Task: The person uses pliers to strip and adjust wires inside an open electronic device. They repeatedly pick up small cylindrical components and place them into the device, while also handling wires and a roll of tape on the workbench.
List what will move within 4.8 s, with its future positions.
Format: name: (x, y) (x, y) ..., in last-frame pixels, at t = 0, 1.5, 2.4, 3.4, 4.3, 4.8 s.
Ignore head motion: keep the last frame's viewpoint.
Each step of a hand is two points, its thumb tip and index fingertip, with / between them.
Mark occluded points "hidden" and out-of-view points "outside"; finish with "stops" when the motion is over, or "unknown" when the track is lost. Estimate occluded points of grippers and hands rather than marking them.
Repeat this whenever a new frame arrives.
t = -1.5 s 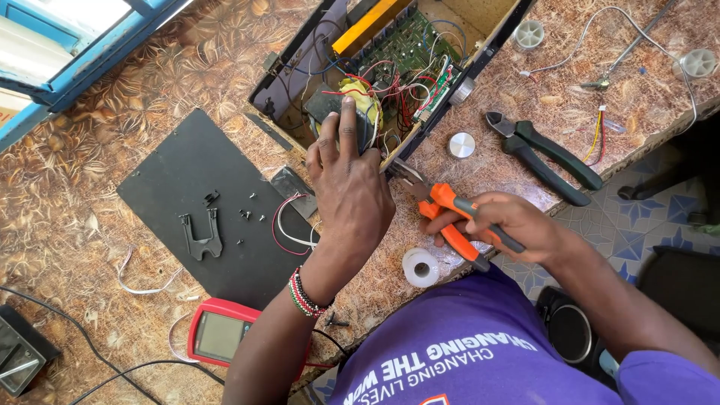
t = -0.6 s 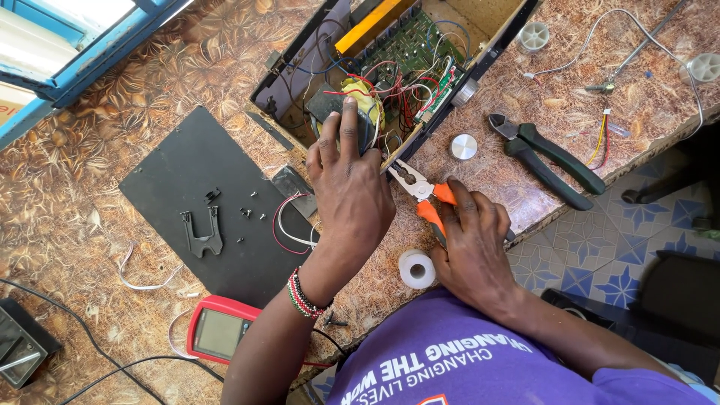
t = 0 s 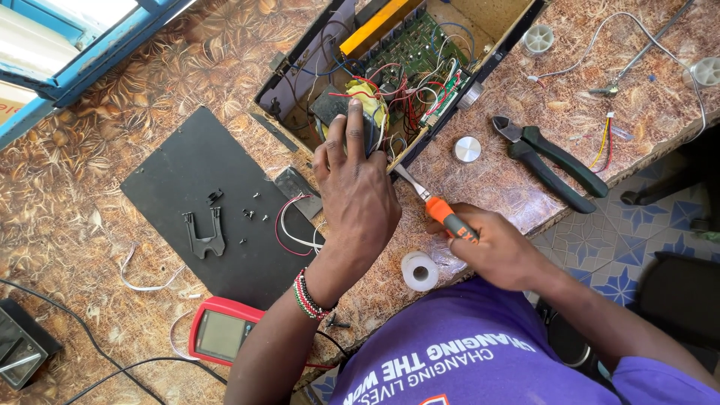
right hand: (452, 240)/(442, 241) (442, 244)/(438, 224) (449, 241)/(446, 207) (445, 244)/(440, 233) (445, 234)/(446, 206) (442, 237)/(446, 218)

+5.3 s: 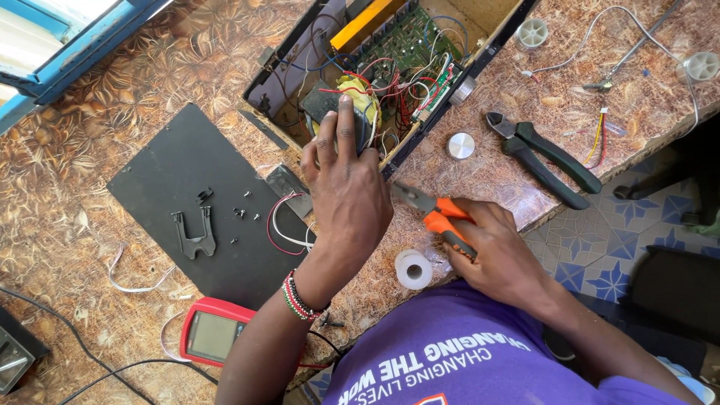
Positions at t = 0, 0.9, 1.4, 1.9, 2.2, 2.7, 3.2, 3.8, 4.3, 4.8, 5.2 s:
orange-handled pliers: (441, 215) (421, 228) stops
silver control knob: (460, 145) (420, 181) (413, 171) (407, 170) (409, 170) (408, 168) (405, 172) (406, 172) (403, 172) (403, 169) (401, 166)
left hand: (375, 170)/(372, 164) (384, 176)/(373, 163) (386, 174)/(377, 161) (387, 173)/(376, 160) (388, 174)/(377, 161) (388, 173)/(377, 158) (387, 173)/(377, 158) (390, 175)/(379, 162) (381, 176)/(383, 168) (382, 174)/(379, 165) (372, 177)/(380, 162)
right hand: (443, 244)/(444, 228) (424, 206)/(424, 163) (413, 192)/(424, 159) (405, 189)/(418, 157) (408, 186)/(420, 156) (411, 188)/(417, 152) (400, 187)/(418, 157) (404, 186)/(415, 156) (401, 186)/(412, 160) (397, 185)/(416, 153) (396, 184)/(415, 158)

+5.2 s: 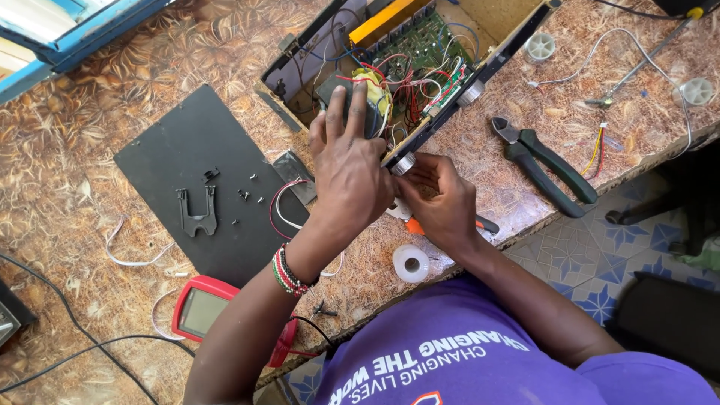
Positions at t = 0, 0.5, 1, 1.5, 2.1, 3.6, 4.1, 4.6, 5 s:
orange-handled pliers: (414, 224) (414, 224) (414, 224) (414, 224) (414, 224) (414, 224) (414, 224) (414, 224) (407, 244)
silver control knob: (403, 164) (397, 164) (394, 158) (393, 164) (393, 160) (379, 181) (379, 181) (379, 181) hidden
silver control knob: (540, 46) (540, 46) (540, 46) (540, 46) (540, 46) (474, 235) (472, 220) (455, 225) (455, 225)
open amplifier box with circuit board: (397, 71) (395, 73) (390, 68) (391, 74) (389, 72) (377, 98) stops
left hand: (373, 173)/(383, 160) (373, 184)/(384, 162) (394, 185)/(374, 154) (397, 174)/(376, 149) (406, 172)/(377, 158) (454, 273)/(427, 218) (433, 243)/(425, 213) (381, 192)/(372, 158) (390, 167)/(395, 143)
right hand: (396, 182)/(416, 159) (391, 178)/(409, 156) (399, 167)/(414, 142) (403, 164)/(404, 152) (403, 162)/(406, 151) (431, 244)/(435, 204) (443, 218)/(450, 183) (477, 226)/(484, 202) (423, 269)/(411, 239)

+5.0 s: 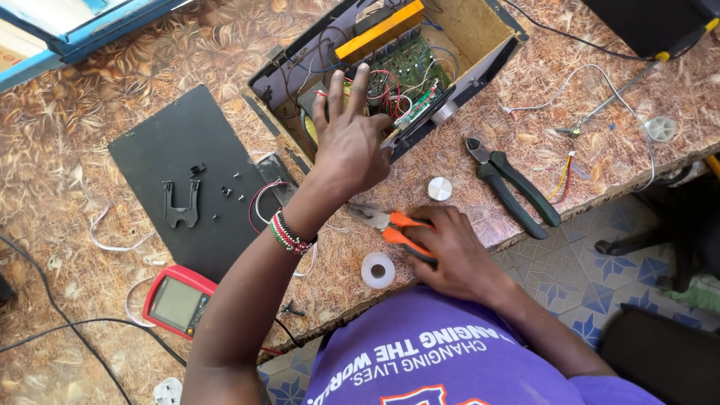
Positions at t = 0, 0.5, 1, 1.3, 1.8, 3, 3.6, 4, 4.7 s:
orange-handled pliers: (397, 227) (463, 182) (450, 176) (448, 179) (451, 182) (458, 182) (449, 177) (446, 179) (452, 186)
right hand: (412, 259)/(403, 230) (465, 210)/(472, 198) (457, 212)/(459, 189) (451, 216)/(454, 193) (449, 214)/(450, 221) (461, 217)/(447, 202) (455, 221)/(454, 190) (447, 221)/(450, 192) (458, 211)/(465, 230)

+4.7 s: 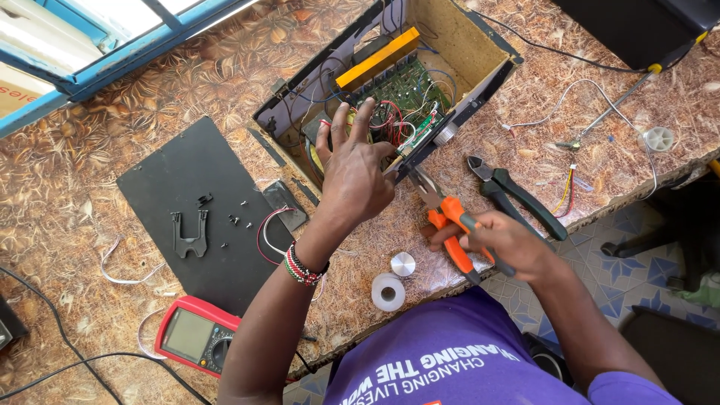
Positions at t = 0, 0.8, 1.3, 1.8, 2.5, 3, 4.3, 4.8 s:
orange-handled pliers: (446, 213) (441, 197) (440, 200) (441, 202) (473, 217) stops
silver control knob: (403, 264) (403, 264) (403, 264) (403, 264) (399, 268) (423, 215) (416, 176) (414, 176)
open amplifier box with circuit board: (382, 110) (381, 109) (379, 110) (378, 112) (373, 122) (375, 117) stops
right hand: (454, 233)/(463, 252) (446, 229)/(449, 208) (441, 227)/(447, 213) (435, 237)/(446, 235) (396, 285)/(393, 255) (422, 233)/(421, 206) (408, 191)/(427, 163) (407, 192)/(423, 165)

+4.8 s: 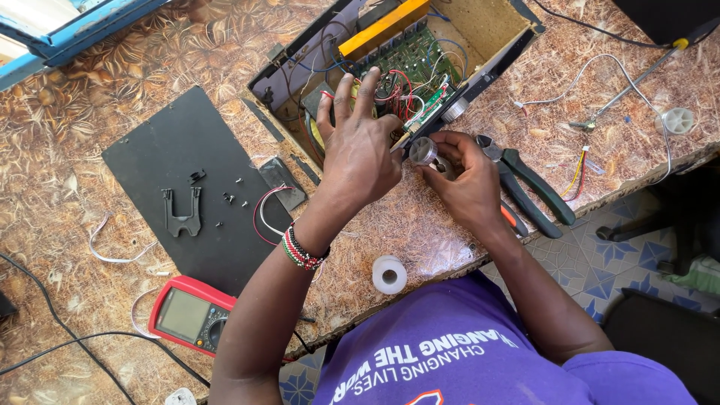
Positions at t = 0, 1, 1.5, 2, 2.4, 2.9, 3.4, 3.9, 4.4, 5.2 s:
open amplifier box with circuit board: (388, 85) (391, 82) (391, 82) (390, 81) (390, 77) (384, 72) (386, 73) (387, 75) (388, 76) (386, 83)
left hand: (396, 155)/(400, 137) (396, 153)/(400, 143) (391, 158)/(403, 155) (396, 156)/(400, 121) (424, 161)/(396, 93) (431, 127)/(402, 114) (422, 116)/(406, 105) (428, 119)/(406, 109) (432, 122)/(406, 116) (462, 82)/(402, 121)
right hand: (416, 168)/(433, 139) (415, 164)/(432, 139) (412, 160)/(431, 136) (404, 156)/(428, 130) (411, 157)/(428, 130) (406, 156)/(426, 129) (410, 155)/(419, 137) (415, 157)/(419, 133) (405, 159)/(430, 130) (402, 158)/(423, 150)

